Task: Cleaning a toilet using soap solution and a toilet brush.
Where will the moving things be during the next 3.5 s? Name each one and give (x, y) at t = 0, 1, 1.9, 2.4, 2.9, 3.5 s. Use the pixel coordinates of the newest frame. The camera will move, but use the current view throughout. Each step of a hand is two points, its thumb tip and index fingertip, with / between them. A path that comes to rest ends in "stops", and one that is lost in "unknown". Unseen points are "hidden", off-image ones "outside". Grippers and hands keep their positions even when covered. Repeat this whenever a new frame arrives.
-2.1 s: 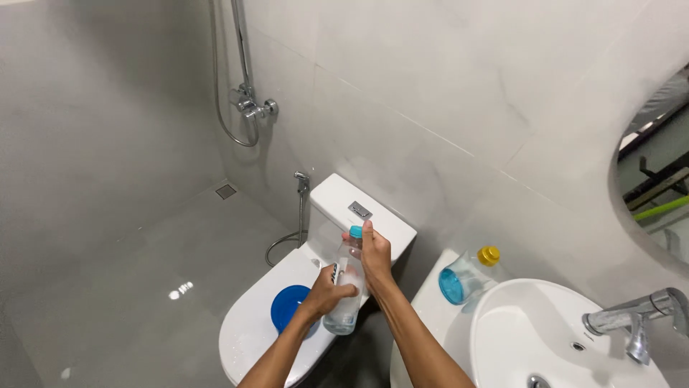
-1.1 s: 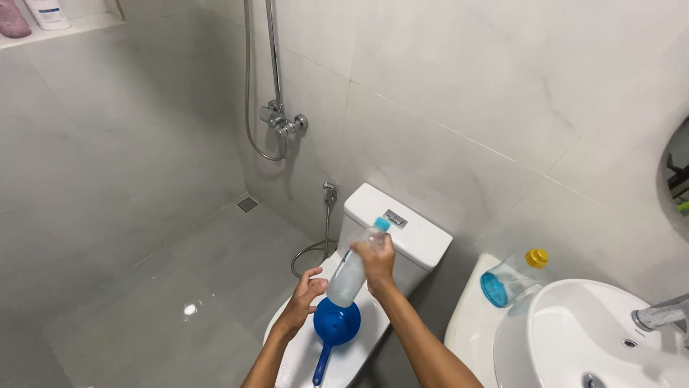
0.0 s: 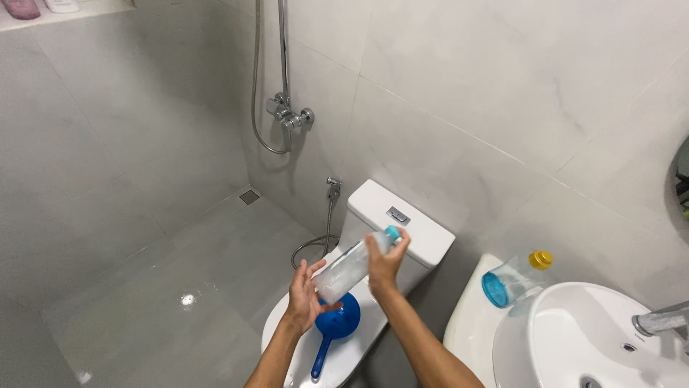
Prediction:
clear plastic bottle with teal cap: (353, 266) (368, 266) (378, 270) (331, 277) (275, 320) (273, 336)
blue plastic water dipper: (336, 321) (336, 321) (336, 321) (336, 321) (336, 321) (382, 282)
left hand: (303, 264)/(323, 262) (330, 261)/(343, 261) (336, 266)/(347, 267) (306, 302)/(299, 262) (291, 333)/(271, 308) (298, 339)/(281, 312)
right hand: (375, 232)/(402, 227) (383, 241)/(411, 239) (391, 244)/(417, 241) (330, 260)/(357, 245) (327, 331)/(334, 343) (370, 316)/(370, 322)

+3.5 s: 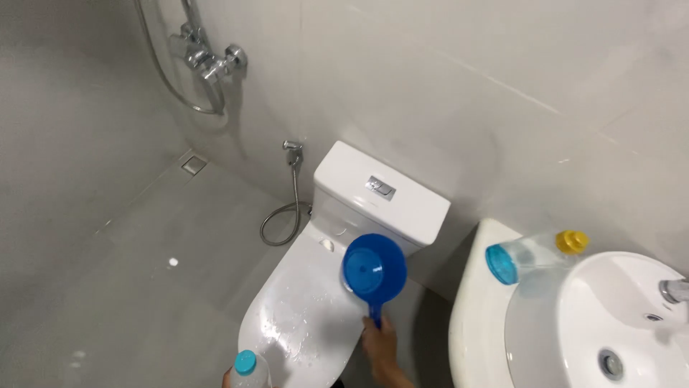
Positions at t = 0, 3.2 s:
clear plastic bottle with teal cap: (250, 373) outside
blue plastic water dipper: (375, 274) (441, 203)
white toilet lid: (307, 313) (352, 242)
left hand: (282, 370)/(256, 337) outside/(229, 376)
right hand: (365, 317)/(365, 322) (411, 272)/(396, 278)

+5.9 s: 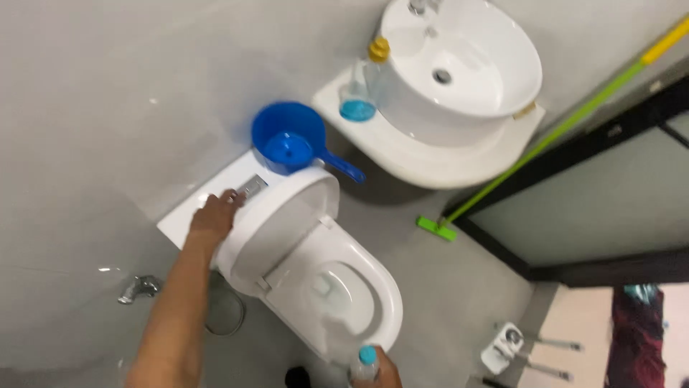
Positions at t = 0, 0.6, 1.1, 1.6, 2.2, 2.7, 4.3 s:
clear plastic bottle with teal cap: (365, 366) outside outside outside outside outside outside
chrome bidet sprayer: (138, 288) (138, 288) (138, 288) (138, 288) (127, 310) (223, 381) (336, 320)
left hand: (228, 218)/(244, 199) (238, 225)/(246, 206) (226, 331)/(224, 339) (190, 354)/(194, 352) (124, 309)/(113, 317) (239, 381)/(232, 375) (356, 331)/(348, 338)
right hand: outside/(360, 367) outside outside outside outside outside outside

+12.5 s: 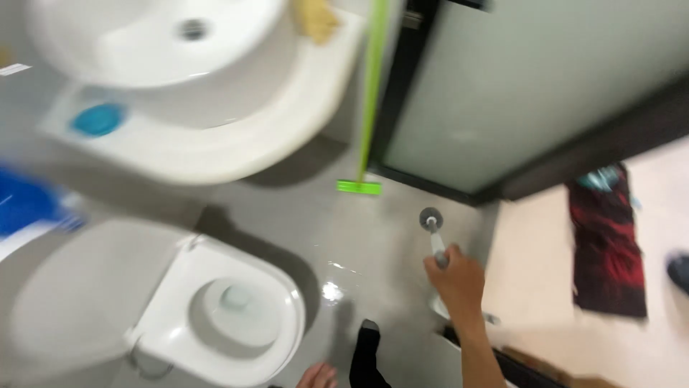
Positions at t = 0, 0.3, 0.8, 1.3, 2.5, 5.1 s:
toilet brush with dark round head: (436, 239) (279, 319) (240, 360) (243, 317) (231, 345) (269, 337)
left hand: (327, 360)/(328, 357) (274, 338)/(304, 333) (263, 364)/(281, 364) (267, 322)/(282, 327) (268, 345)/(288, 350) outside
right hand: (428, 261)/(440, 267) (310, 363)/(321, 355) (261, 384)/(265, 386) (273, 353)/(271, 342) outside/(236, 367) (293, 352)/(299, 339)

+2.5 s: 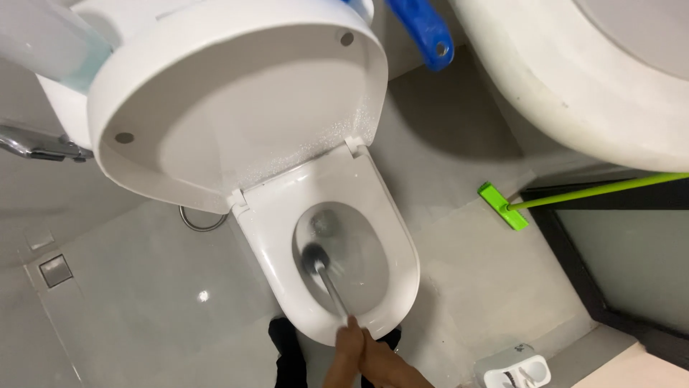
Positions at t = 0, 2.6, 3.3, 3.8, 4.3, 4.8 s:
clear plastic bottle with teal cap: (48, 38) outside (265, 327) (271, 319) (335, 305) (369, 340)
toilet brush with dark round head: (334, 295) (344, 298) (342, 316) (349, 322) (358, 337) (373, 334)
left hand: (351, 314)/(361, 331) outside (293, 304)/(278, 299) (294, 292)/(272, 298) (365, 282)/(332, 274) (400, 307)/(370, 297)
right hand: (332, 369)/(352, 343) (361, 333)/(368, 323) (354, 351)/(356, 344) (360, 357)/(360, 349) (362, 354)/(360, 345) (383, 358)/(380, 356)

